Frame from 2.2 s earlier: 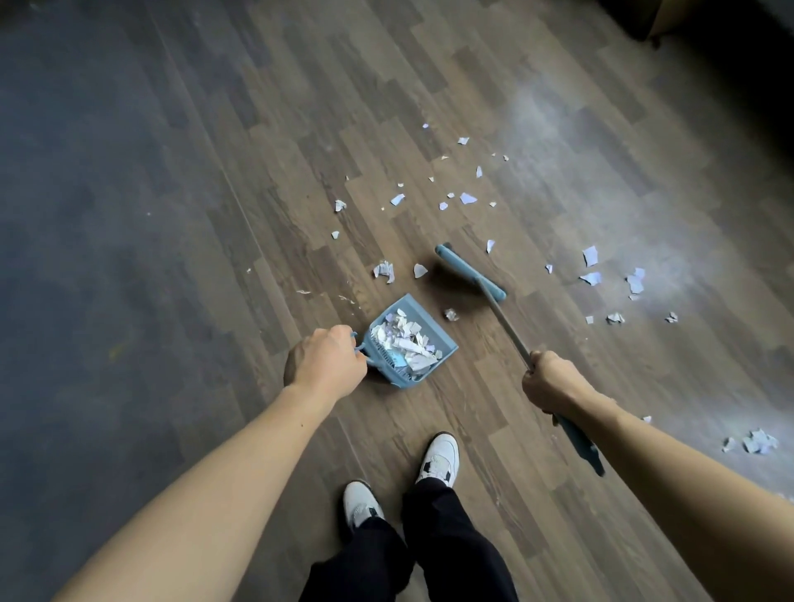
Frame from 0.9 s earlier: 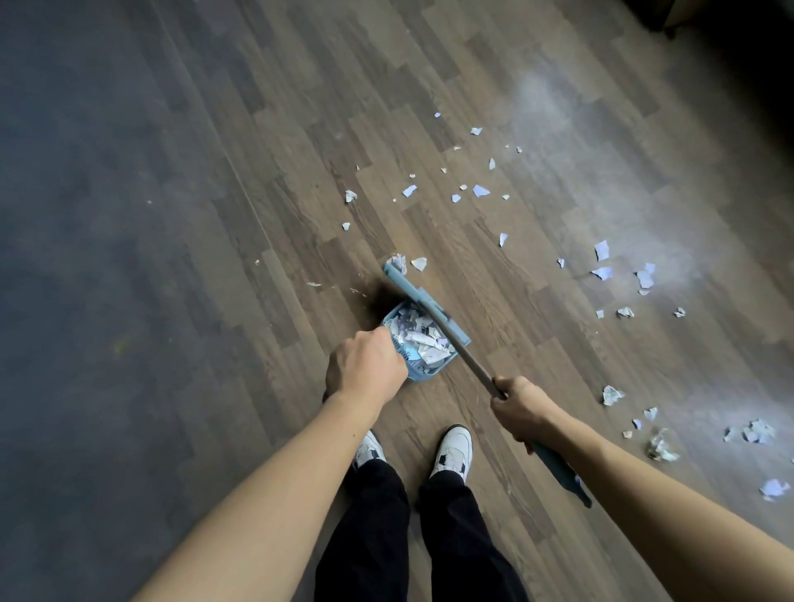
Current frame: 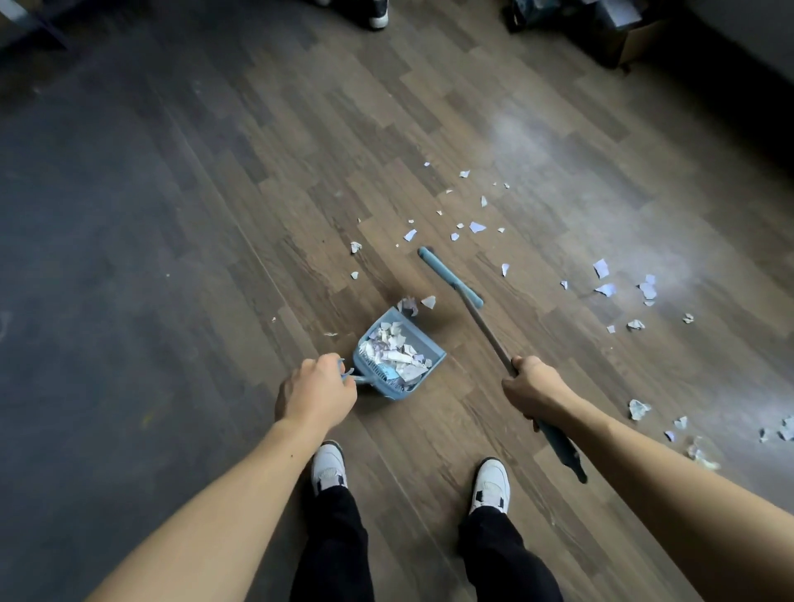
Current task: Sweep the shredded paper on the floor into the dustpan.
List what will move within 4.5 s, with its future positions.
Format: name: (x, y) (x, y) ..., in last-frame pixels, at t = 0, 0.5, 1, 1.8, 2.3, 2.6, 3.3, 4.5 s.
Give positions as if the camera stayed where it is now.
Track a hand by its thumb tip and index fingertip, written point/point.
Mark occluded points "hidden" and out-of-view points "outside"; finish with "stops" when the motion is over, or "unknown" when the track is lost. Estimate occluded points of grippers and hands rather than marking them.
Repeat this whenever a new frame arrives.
blue long-handled dustpan: (398, 354) (332, 336) (332, 336) (330, 382) (299, 434) (292, 434) (277, 431) (223, 298)
blue broom with metal handle: (495, 344) (437, 337) (402, 379) (410, 425) (425, 474) (388, 489) (337, 481) (311, 322)
pile of shredded white paper: (396, 354) (328, 335) (327, 338) (326, 382) (294, 436) (287, 434) (273, 432) (219, 300)
left hand: (345, 371)/(342, 361) (279, 332)/(279, 328) (284, 332)/(284, 326) (267, 374)/(270, 363) (227, 430)/(228, 427) (224, 427)/(224, 426) (222, 425)/(222, 421) (165, 294)/(167, 294)
right hand: (515, 381)/(509, 379) (443, 378)/(447, 376) (410, 416)/(414, 411) (419, 472)/(417, 465) (421, 530)/(424, 521) (382, 539)/(383, 530) (338, 528)/(337, 518) (310, 357)/(313, 355)

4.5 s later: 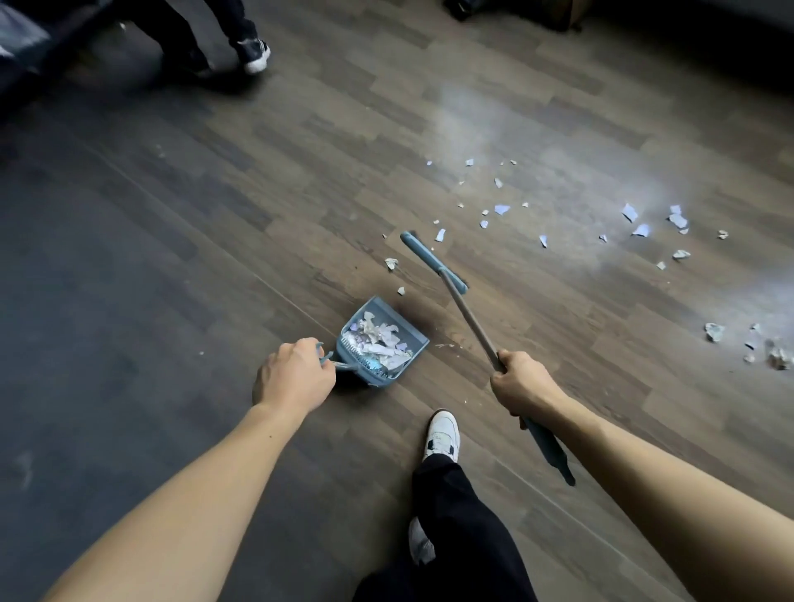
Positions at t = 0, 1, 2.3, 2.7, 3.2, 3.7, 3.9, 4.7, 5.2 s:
blue long-handled dustpan: (381, 343) (314, 249) (303, 238) (323, 213) (344, 195) (340, 205) (336, 207) (378, 181) (380, 182)
blue broom with metal handle: (480, 336) (400, 283) (384, 266) (394, 216) (401, 220) (406, 225) (420, 220) (446, 213) (449, 212)
pile of shredded white paper: (377, 345) (312, 251) (300, 241) (320, 215) (342, 196) (336, 209) (333, 210) (375, 184) (376, 184)
left hand: (322, 357)/(319, 358) (271, 252)/(270, 257) (253, 236)/(255, 237) (275, 212)/(277, 212) (290, 203)/(285, 207) (286, 209)/(286, 215) (283, 213)/(283, 216) (340, 180)/(336, 185) (340, 177)/(336, 183)
right hand: (503, 372)/(493, 370) (410, 314)/(414, 313) (397, 292)/(394, 288) (407, 240)/(405, 244) (417, 238)/(416, 243) (425, 241)/(420, 245) (435, 240)/(434, 244) (462, 230)/(459, 240) (469, 227)/(461, 235)

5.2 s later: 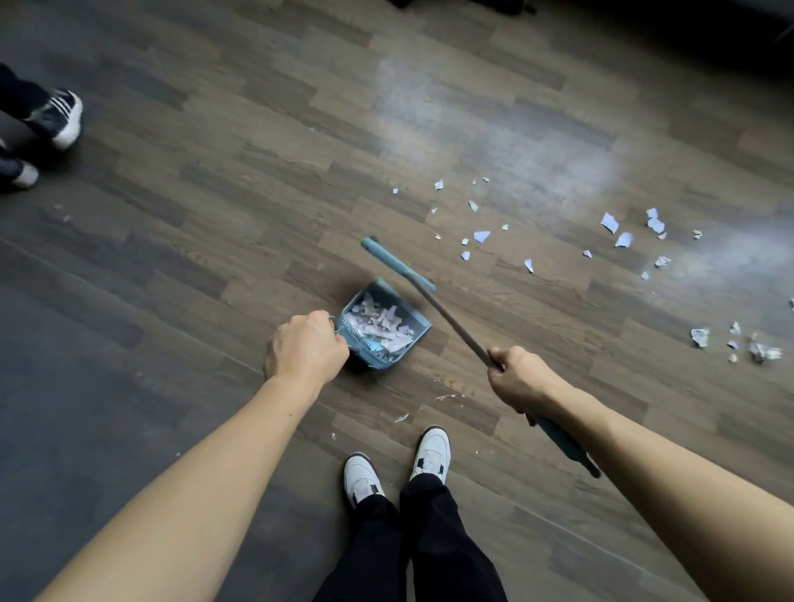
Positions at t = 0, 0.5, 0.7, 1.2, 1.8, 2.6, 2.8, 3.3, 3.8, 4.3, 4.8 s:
blue long-handled dustpan: (383, 324) (371, 330) (374, 314) (442, 222) (464, 186) (444, 200) (445, 200) (447, 203) (446, 204) (421, 196) (403, 172)
blue broom with metal handle: (469, 340) (449, 363) (469, 329) (557, 224) (547, 204) (500, 244) (506, 237) (491, 240) (491, 249) (499, 203) (501, 176)
pile of shredded white paper: (378, 326) (369, 332) (369, 316) (438, 222) (460, 187) (440, 201) (441, 201) (443, 202) (443, 204) (419, 196) (399, 173)
left hand: (334, 330)/(328, 333) (324, 335)/(319, 337) (321, 314)/(318, 315) (393, 223)/(388, 222) (410, 198)/(405, 205) (410, 204)/(401, 207) (411, 204)/(403, 209) (411, 204)/(403, 207) (409, 204)/(401, 208) (377, 200)/(372, 205) (359, 172)/(356, 179)
right hand: (498, 366)/(486, 366) (480, 393)/(467, 387) (496, 363)/(481, 363) (579, 259)/(565, 263) (571, 230)/(556, 235) (521, 269)/(508, 271) (531, 264)/(515, 265) (512, 268)/(504, 275) (509, 273)/(498, 281) (516, 232)/(508, 237) (520, 204)/(513, 209)

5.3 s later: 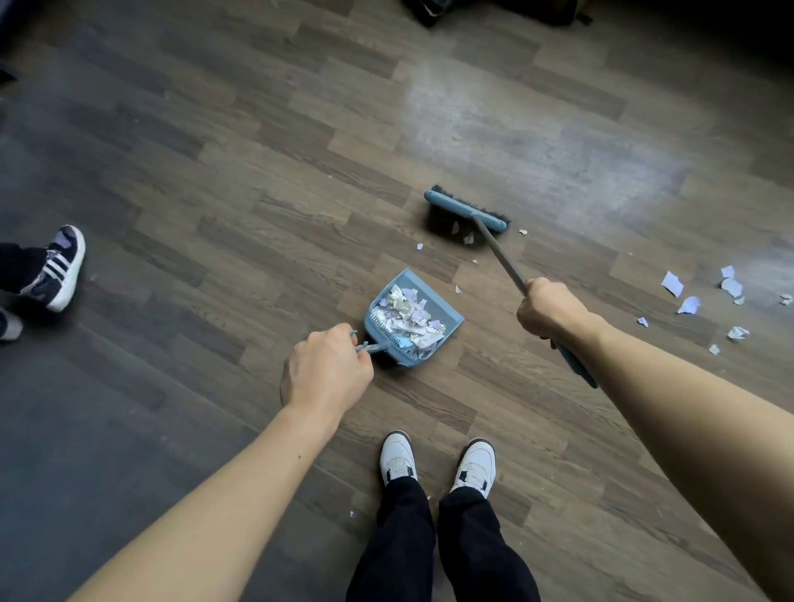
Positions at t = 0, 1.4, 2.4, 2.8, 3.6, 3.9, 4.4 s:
blue long-handled dustpan: (413, 319) (416, 348) (445, 340) (552, 274) (591, 223) (584, 231) (569, 249)
blue broom with metal handle: (510, 271) (489, 381) (580, 363) (648, 292) (623, 244) (641, 264) (626, 286)
pile of shredded white paper: (408, 320) (418, 348) (442, 340) (547, 275) (588, 221) (582, 231) (567, 249)
left hand: (356, 342)/(351, 348) (360, 349)/(353, 345) (384, 335)/(379, 330) (495, 267)/(484, 262) (543, 218)/(529, 224) (537, 220)/(519, 218) (527, 238)/(509, 233)
right hand: (537, 309)/(532, 304) (522, 417)/(507, 408) (607, 411)/(590, 413) (674, 334)/(653, 337) (662, 277)/(640, 280) (679, 296)/(653, 300) (657, 325)/(632, 325)

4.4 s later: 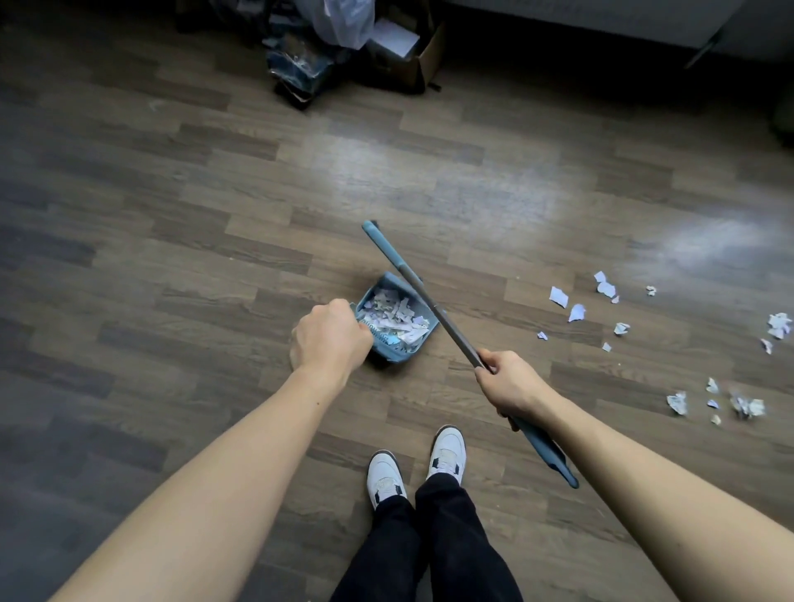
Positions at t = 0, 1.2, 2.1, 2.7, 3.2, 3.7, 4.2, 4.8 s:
blue long-handled dustpan: (396, 319) (531, 483) (525, 492) (569, 476) (674, 421) (676, 400) (678, 427) (695, 445)
blue broom with metal handle: (458, 338) (612, 442) (593, 493) (673, 464) (737, 359) (707, 355) (728, 444) (761, 453)
pile of shredded white paper: (395, 319) (528, 486) (520, 495) (564, 479) (672, 423) (673, 403) (677, 429) (690, 449)
left hand: (353, 319)/(343, 314) (482, 504)/(470, 496) (480, 501)/(467, 496) (531, 491)/(511, 479) (640, 443)/(618, 437) (640, 427)/(621, 424) (642, 436)/(624, 436) (665, 461)/(637, 451)
right hand: (486, 369)/(471, 370) (645, 483)/(625, 480) (625, 533)/(610, 533) (705, 507)/(696, 515) (774, 396)/(755, 399) (747, 383)/(729, 387) (763, 471)/(775, 486) outside/(785, 494)

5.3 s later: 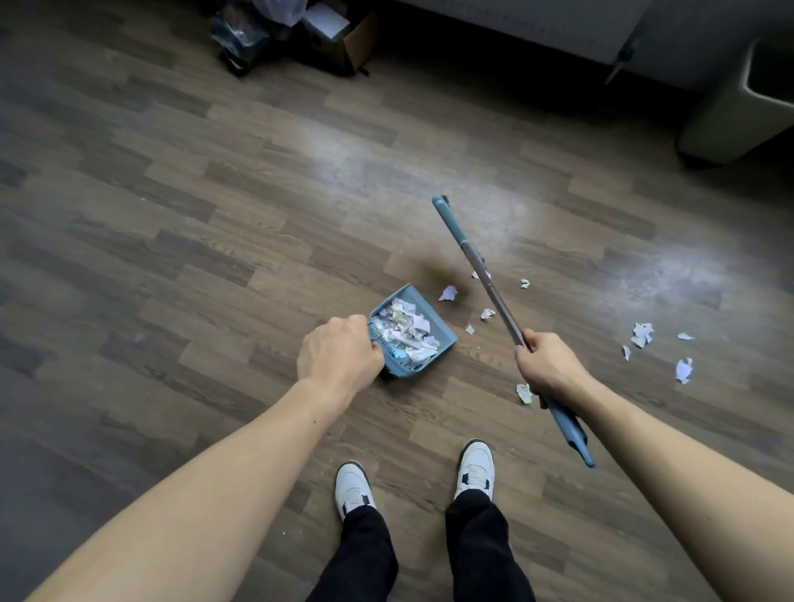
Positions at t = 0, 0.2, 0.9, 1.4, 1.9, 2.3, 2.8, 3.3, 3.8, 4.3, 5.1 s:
blue long-handled dustpan: (411, 331) (428, 327) (443, 312) (435, 320) (431, 326) (431, 331) (446, 337) (454, 336) (450, 331) (450, 336) (449, 369)
blue broom with metal handle: (506, 315) (531, 294) (517, 302) (506, 311) (487, 327) (488, 347) (564, 329) (536, 336) (503, 343) (551, 350) (526, 388)
pile of shredded white paper: (406, 331) (425, 328) (440, 313) (431, 321) (427, 327) (429, 331) (444, 338) (453, 336) (447, 331) (446, 337) (446, 369)
left hand: (371, 336)/(362, 330) (390, 332)/(380, 327) (401, 324)/(390, 324) (394, 327)/(384, 325) (393, 328)/(380, 326) (390, 331)/(379, 331) (398, 348)/(390, 344) (407, 341)/(396, 338) (397, 334)/(386, 329) (392, 346)/(384, 345) (400, 370)/(390, 364)
right hand: (526, 348)/(519, 357) (550, 325)/(542, 332) (540, 326)/(530, 334) (531, 338)/(524, 345) (517, 352)/(505, 360) (513, 371)/(503, 376) (588, 360)/(578, 361) (560, 364)/(555, 372) (527, 369)/(517, 376) (572, 382)/(562, 386) (556, 421)/(546, 428)

